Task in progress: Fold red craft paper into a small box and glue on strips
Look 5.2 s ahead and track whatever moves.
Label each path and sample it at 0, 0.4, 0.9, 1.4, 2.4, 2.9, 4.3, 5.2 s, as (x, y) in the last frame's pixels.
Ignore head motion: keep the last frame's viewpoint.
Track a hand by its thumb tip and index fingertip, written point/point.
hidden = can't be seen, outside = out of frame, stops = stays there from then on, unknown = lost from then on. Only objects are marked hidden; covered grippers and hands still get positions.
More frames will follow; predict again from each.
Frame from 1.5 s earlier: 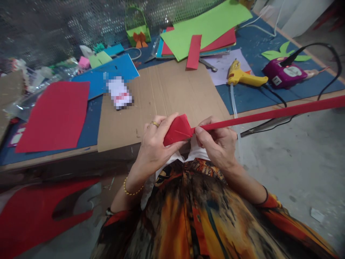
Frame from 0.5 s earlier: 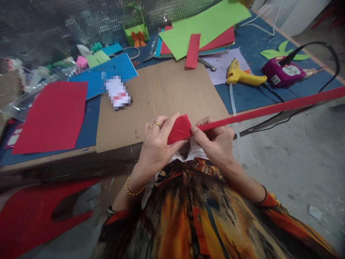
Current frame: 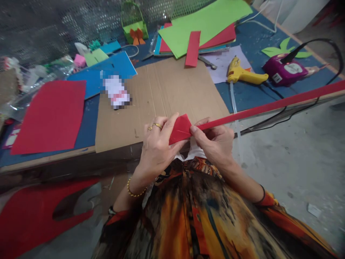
folded red paper box: (180, 129) (181, 129) (181, 130) (181, 129) (181, 128) (180, 126) (183, 150) (183, 151)
narrow red paper strip: (270, 106) (269, 104) (271, 105) (273, 107) (276, 101) (267, 91) (178, 73) (189, 81)
left hand: (189, 136)/(182, 114) (190, 138)/(182, 115) (190, 139)/(183, 115) (191, 138)/(183, 114) (189, 136)/(185, 112) (188, 134)/(180, 111) (186, 136)/(185, 132) (189, 136)/(188, 134)
right hand: (191, 126)/(193, 133) (198, 121)/(196, 137) (196, 122)/(196, 134) (189, 129)/(192, 136) (189, 127)/(197, 142) (189, 125)/(199, 137) (183, 122)/(188, 127) (186, 121)/(188, 129)

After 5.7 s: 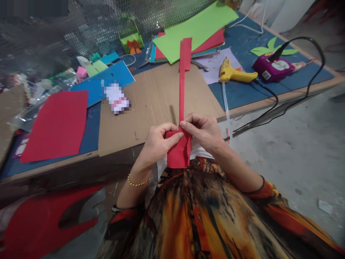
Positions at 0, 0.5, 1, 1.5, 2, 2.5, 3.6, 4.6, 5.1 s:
folded red paper box: (178, 150) (166, 134) (177, 149) (170, 141) (167, 139) (170, 135) (161, 122) (166, 145) (153, 132)
narrow red paper strip: (182, 85) (121, 75) (173, 68) (196, 160) (193, 167) (191, 162) (181, 144) (180, 143) (179, 107)
left hand: (186, 134)/(183, 137) (163, 117)/(157, 123) (180, 131)/(175, 132) (166, 124)/(170, 124) (163, 123)/(165, 122) (163, 122)/(169, 122) (158, 110)/(154, 109) (166, 145)/(166, 138) (153, 133)/(147, 128)
right hand: (180, 122)/(185, 130) (175, 132)/(176, 109) (169, 120)/(176, 124) (178, 137)/(171, 134) (183, 146)/(174, 142) (184, 146)/(176, 141) (198, 138)/(197, 115) (180, 147)/(176, 140) (217, 120)/(210, 116)

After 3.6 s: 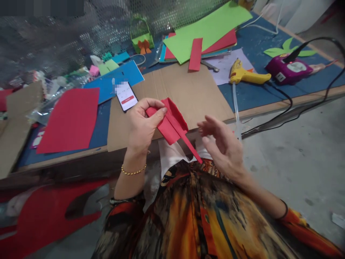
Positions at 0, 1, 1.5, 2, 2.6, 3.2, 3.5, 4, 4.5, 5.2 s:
folded red paper box: (170, 121) (173, 144) (161, 131) (176, 136) (182, 145) (184, 134) (182, 93) (177, 93) (183, 93) (191, 92)
narrow red paper strip: (189, 144) (187, 143) (188, 107) (215, 117) (210, 122) (206, 101) (202, 46) (187, 52) (201, 51) (216, 52)
left hand: (167, 109)/(163, 107) (174, 144)/(173, 137) (161, 131)/(155, 126) (181, 138)/(172, 133) (200, 139)/(187, 142) (198, 124)/(189, 127) (199, 80)/(188, 84) (194, 73)/(187, 82) (197, 79)/(190, 84) (201, 83)/(197, 86)
right hand: (206, 139)/(206, 115) (187, 147)/(183, 140) (228, 120)/(221, 117) (187, 126)/(185, 130) (189, 133)/(190, 140) (276, 98)/(263, 102) (267, 77)/(259, 82) (248, 64)/(243, 71) (240, 70)/(234, 79) (206, 83)/(210, 84)

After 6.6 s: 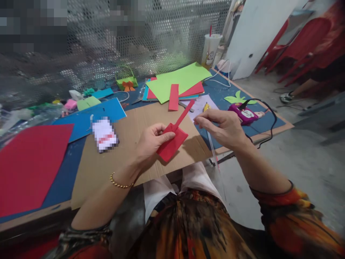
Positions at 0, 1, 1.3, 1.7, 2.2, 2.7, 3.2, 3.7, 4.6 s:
folded red paper box: (171, 143) (172, 141) (173, 141) (173, 140) (163, 134) (156, 128) (136, 124) (134, 146) (145, 175)
narrow red paper strip: (184, 114) (184, 111) (184, 110) (184, 109) (170, 95) (155, 87) (117, 67) (142, 112) (161, 147)
scissors with red and yellow handles: (139, 100) (139, 100) (139, 100) (139, 100) (140, 102) (135, 93) (126, 75) (146, 115) (187, 196)
left hand: (182, 132)/(175, 134) (180, 130)/(173, 134) (182, 127)/(173, 136) (182, 126)/(173, 136) (169, 118)/(163, 128) (159, 111)/(156, 122) (129, 112)/(136, 115) (144, 132)/(133, 135) (153, 164)/(144, 168)
right hand: (200, 118)/(199, 125) (192, 90)/(192, 95) (166, 103)/(167, 95) unknown

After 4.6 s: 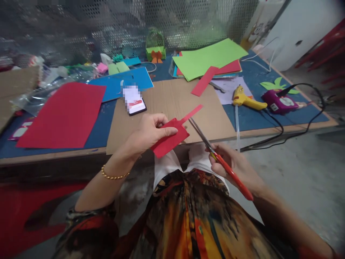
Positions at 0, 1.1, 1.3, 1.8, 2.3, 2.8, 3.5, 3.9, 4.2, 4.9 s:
folded red paper box: (170, 138) (177, 142) (176, 141) (170, 125) (174, 120) (186, 126) (198, 131) (195, 133) (196, 130) (199, 130)
narrow red paper strip: (192, 113) (204, 120) (202, 119) hidden hidden hidden (200, 112) stops
scissors with red and yellow handles: (216, 155) (212, 153) (209, 151) (199, 102) (193, 99) stops
left hand: (180, 129)/(169, 132) (188, 135)/(175, 138) (186, 133)/(175, 135) (182, 118)/(169, 116) (184, 111)/(171, 115) (199, 122)/(184, 124) (200, 135)/(202, 135) (194, 136)/(196, 138) (190, 133)/(195, 138) (192, 135)/(197, 138)
right hand: (205, 169)/(211, 159) (201, 163)/(207, 155) (197, 160)/(204, 154) (202, 105)/(204, 101) (194, 108)/(194, 110) (195, 124)/(201, 124) (204, 133)/(203, 139) (202, 137)/(198, 140) (201, 137)/(196, 139) (202, 143)/(196, 141)

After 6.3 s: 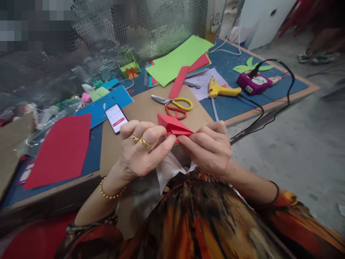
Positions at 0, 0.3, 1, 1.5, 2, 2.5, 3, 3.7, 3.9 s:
folded red paper box: (174, 126) (175, 127) (173, 121) (151, 114) (153, 111) (161, 111) (162, 113) stops
yellow hot glue gun: (221, 90) (221, 90) (221, 90) (218, 90) (214, 100) (206, 119) (204, 120) stops
left hand: (171, 138)/(180, 138) (172, 139)/(179, 138) (166, 130)/(174, 131) (149, 121)/(155, 121) (151, 117)/(156, 119) (159, 122)/(165, 121) (160, 123)/(166, 123) stops
right hand: (185, 141)/(179, 140) (184, 141)/(179, 140) (227, 113)/(222, 113) (227, 92)/(228, 95) unknown

